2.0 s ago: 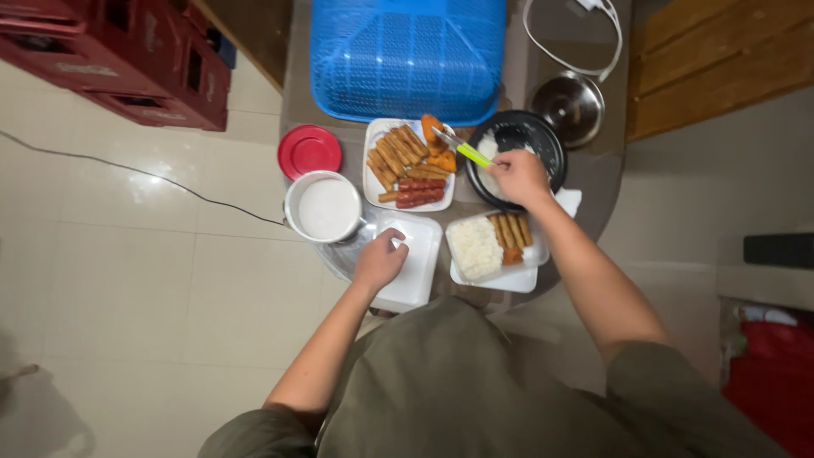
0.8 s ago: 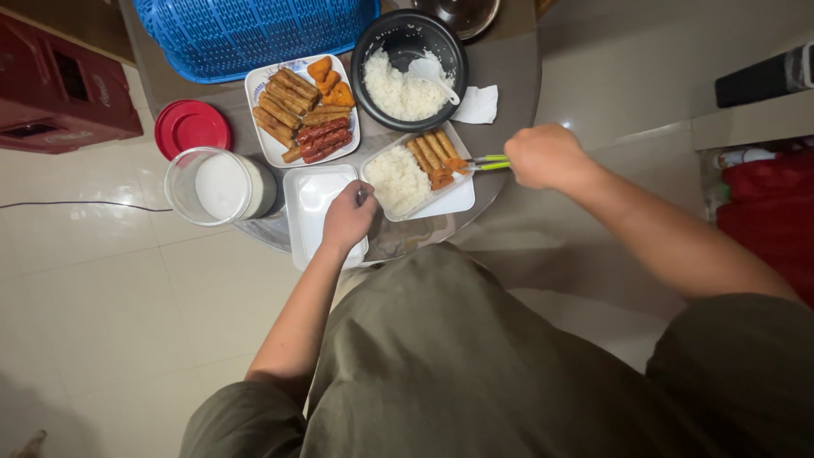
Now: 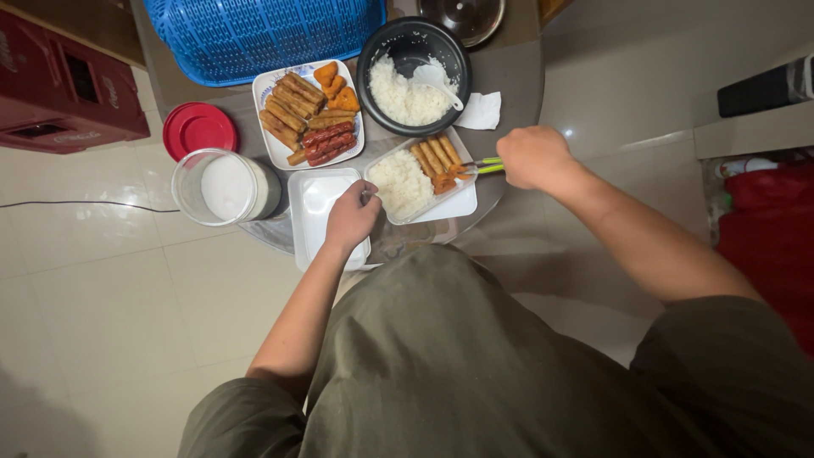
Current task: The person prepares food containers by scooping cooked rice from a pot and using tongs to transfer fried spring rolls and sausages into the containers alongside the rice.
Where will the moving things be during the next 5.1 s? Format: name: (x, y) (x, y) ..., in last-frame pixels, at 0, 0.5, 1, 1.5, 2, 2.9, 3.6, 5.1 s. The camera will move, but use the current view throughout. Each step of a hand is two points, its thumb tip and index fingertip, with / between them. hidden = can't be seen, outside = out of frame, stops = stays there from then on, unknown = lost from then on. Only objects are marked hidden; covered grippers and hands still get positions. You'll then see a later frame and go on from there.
green-handled metal tongs: (488, 165) (495, 154) (397, 99) (397, 93) (426, 88) (442, 149) (405, 134) (514, 184)
clear container with rice and spring rolls: (418, 176) (418, 176) (418, 176) (418, 176) (418, 176) (418, 176) (418, 176) (448, 174)
red sausage: (329, 144) (329, 144) (329, 144) (329, 144) (329, 144) (329, 144) (353, 151) (482, 138)
orange fried nugget: (459, 172) (479, 170) stops
left hand: (376, 200)/(373, 192) (373, 199)/(370, 193) (366, 204)/(363, 196) (363, 207)/(360, 198) (363, 205)/(360, 196) (380, 207)/(377, 199) (368, 219)/(365, 210) (417, 210)/(409, 216)
right hand: (519, 169)/(520, 164) (518, 161)/(519, 151) (428, 101)/(429, 101) (425, 91)/(429, 91) (445, 102)/(450, 90) (463, 167)/(456, 155) (428, 138)/(433, 131) (531, 206)/(534, 195)

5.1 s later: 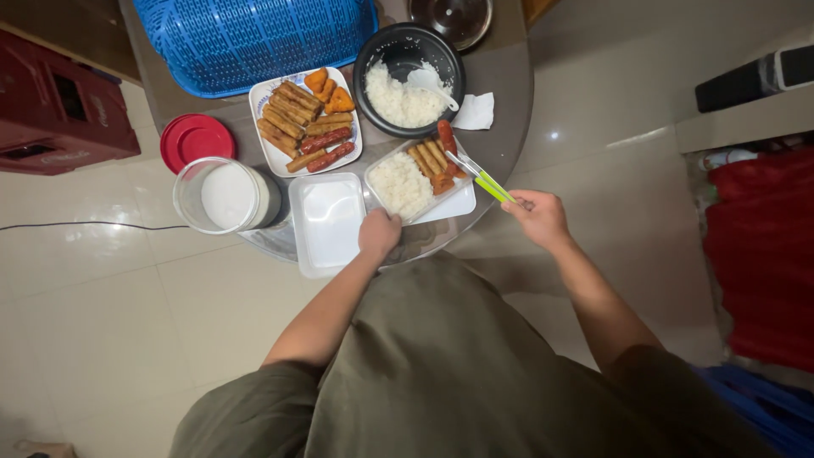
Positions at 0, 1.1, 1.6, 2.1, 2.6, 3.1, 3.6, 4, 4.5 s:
green-handled metal tongs: (487, 184) (493, 164) (489, 159) (494, 160) (453, 146) (384, 124) (389, 128) (432, 138) (507, 190)
clear container with rice and spring rolls: (418, 176) (435, 190) (434, 189) (434, 189) (433, 192) (433, 198) stops
red sausage: (448, 139) (449, 164) (447, 162) (445, 161) (444, 169) stops
red sausage: (324, 140) (324, 140) (324, 140) (324, 140) (324, 140) (324, 140) (346, 139) (365, 121) (446, 180)
left hand: (396, 215)/(388, 222) (396, 225)/(387, 227) (396, 225)/(386, 228) (396, 225)/(386, 228) (390, 220)/(379, 227) (372, 227)/(367, 235) (368, 228)/(361, 231) (375, 220)/(368, 222) (394, 210)/(385, 210)
right hand: (505, 205)/(508, 195) (515, 173)/(521, 168) (511, 165)/(512, 157) (517, 168)/(522, 162) (475, 157)/(473, 142) (404, 130)/(408, 121) (408, 131)/(410, 125) (458, 149)/(456, 134) (530, 202)/(527, 188)

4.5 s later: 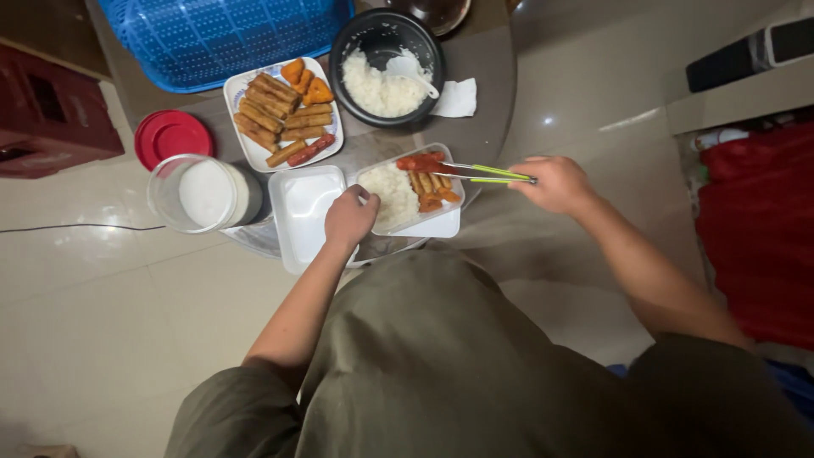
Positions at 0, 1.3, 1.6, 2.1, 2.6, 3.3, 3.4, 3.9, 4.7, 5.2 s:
green-handled metal tongs: (490, 174) (471, 169) (477, 169) (480, 169) (439, 171) (359, 120) (344, 114) (331, 106) (320, 116) (320, 116)
white plastic rice paddle: (408, 70) (408, 70) (408, 70) (408, 70) (408, 70) (408, 70) (408, 70) (408, 70) (408, 70) (426, 47)
left hand: (375, 198)/(366, 199) (375, 200)/(366, 203) (375, 201)/(366, 204) (373, 203)/(364, 206) (361, 206)/(358, 208) (318, 213)/(316, 215) (319, 215)/(317, 216) (315, 215)/(313, 217) (352, 165)/(350, 168) (383, 110)/(361, 105)
right hand: (512, 185)/(510, 172) (492, 179)/(492, 167) (500, 178)/(500, 167) (502, 180)/(500, 164) (463, 189)/(453, 196) (380, 142)/(390, 125) (364, 135)/(374, 119) (349, 125)/(359, 114) (442, 70)/(451, 57) (437, 62)/(442, 57)

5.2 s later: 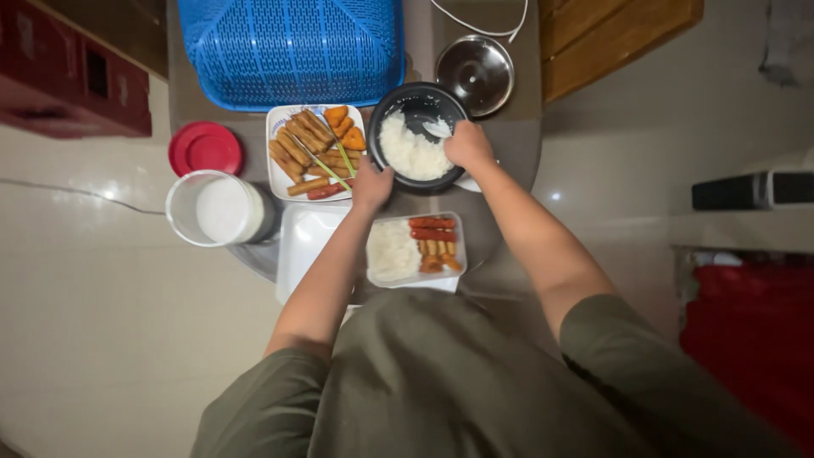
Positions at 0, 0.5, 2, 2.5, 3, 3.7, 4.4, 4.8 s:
white plastic rice paddle: (439, 130) (422, 124) (426, 167) (416, 186) (425, 164) (392, 188) (384, 163) (418, 162)
left hand: (389, 167)/(371, 155) (385, 169)/(369, 154) (388, 181)/(377, 173) (381, 175)/(376, 172) (383, 174)/(375, 173) (378, 175)/(374, 173) (377, 175)/(373, 178) (378, 175)/(371, 179)
right hand: (449, 137)/(455, 133) (449, 130)/(442, 125) (458, 180)/(442, 163) (444, 198)/(431, 186) (455, 177)/(448, 167) (425, 194)/(419, 187) (412, 178)/(407, 169) (442, 173)/(438, 166)

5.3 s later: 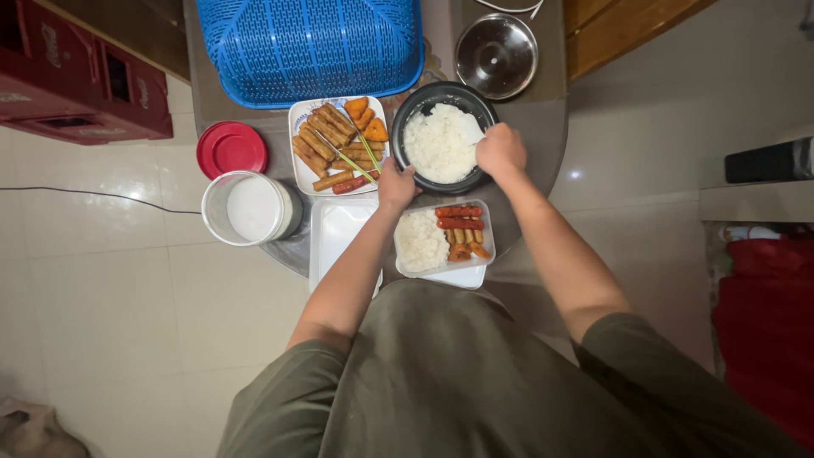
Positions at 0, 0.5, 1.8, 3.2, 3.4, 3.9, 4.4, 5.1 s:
clear container with rice and spring rolls: (444, 238) (444, 238) (444, 238) (439, 238) (444, 248) (439, 253) (470, 235) (479, 211)
flat white container lid: (463, 277) (463, 277) (463, 277) (463, 277) (463, 277) (446, 290) (473, 266) hidden
white plastic rice paddle: (471, 131) (448, 134) (462, 142) (470, 156) stops
left hand: (413, 165)/(406, 166) (414, 167)/(405, 164) (317, 261)/(305, 262) (390, 247)/(386, 245) (391, 252)/(389, 248) (386, 244)/(387, 240) (416, 243)/(414, 240) (433, 234)/(422, 230)
right hand: (490, 142)/(486, 144) (460, 141)/(457, 139) (485, 155)/(477, 155) (484, 233)/(486, 233) (489, 251)/(490, 251) (493, 266)/(482, 265) (521, 229)/(503, 230) (532, 193)/(527, 198)

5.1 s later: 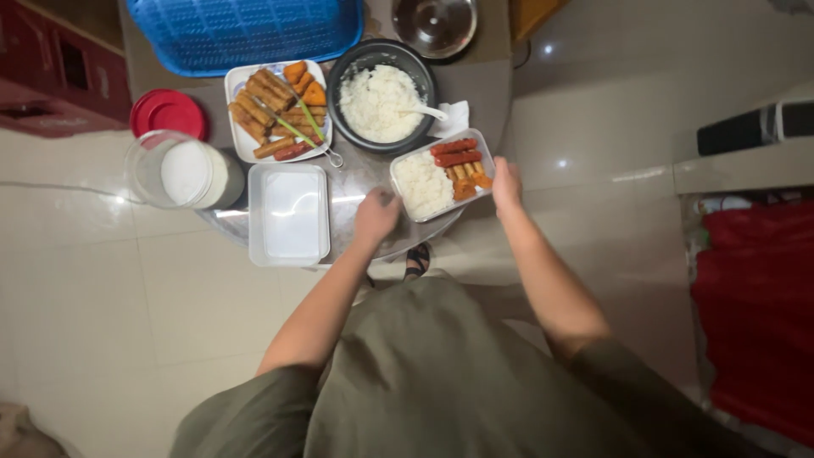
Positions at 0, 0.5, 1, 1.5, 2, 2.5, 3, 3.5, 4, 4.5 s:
clear container with rice and spring rolls: (443, 174) (442, 196) stops
empty plastic container with white base: (289, 214) (296, 213) (311, 222) (339, 236) (344, 220) (360, 226) stops
white plastic rice paddle: (420, 109) (420, 109) (420, 109) (420, 109) (420, 109) (420, 109) (424, 127) (416, 123) (415, 121) (423, 128)
left hand: (396, 199)/(385, 196) (267, 273)/(285, 275) (270, 264)/(298, 253) (288, 219)/(300, 233) (300, 205)/(301, 213) (351, 153)/(333, 133) (367, 151)/(351, 125) (370, 153)/(351, 126) (372, 153)/(352, 125) (332, 184)/(331, 176)
right hand: (498, 156)/(495, 164) (316, 172)/(317, 146) (307, 187)/(325, 178) (366, 222)/(369, 223) (383, 216)/(390, 219) (438, 139)/(456, 126) (439, 126)/(442, 130) (426, 119)/(431, 117) (425, 123)/(430, 122) (439, 133)/(440, 138)

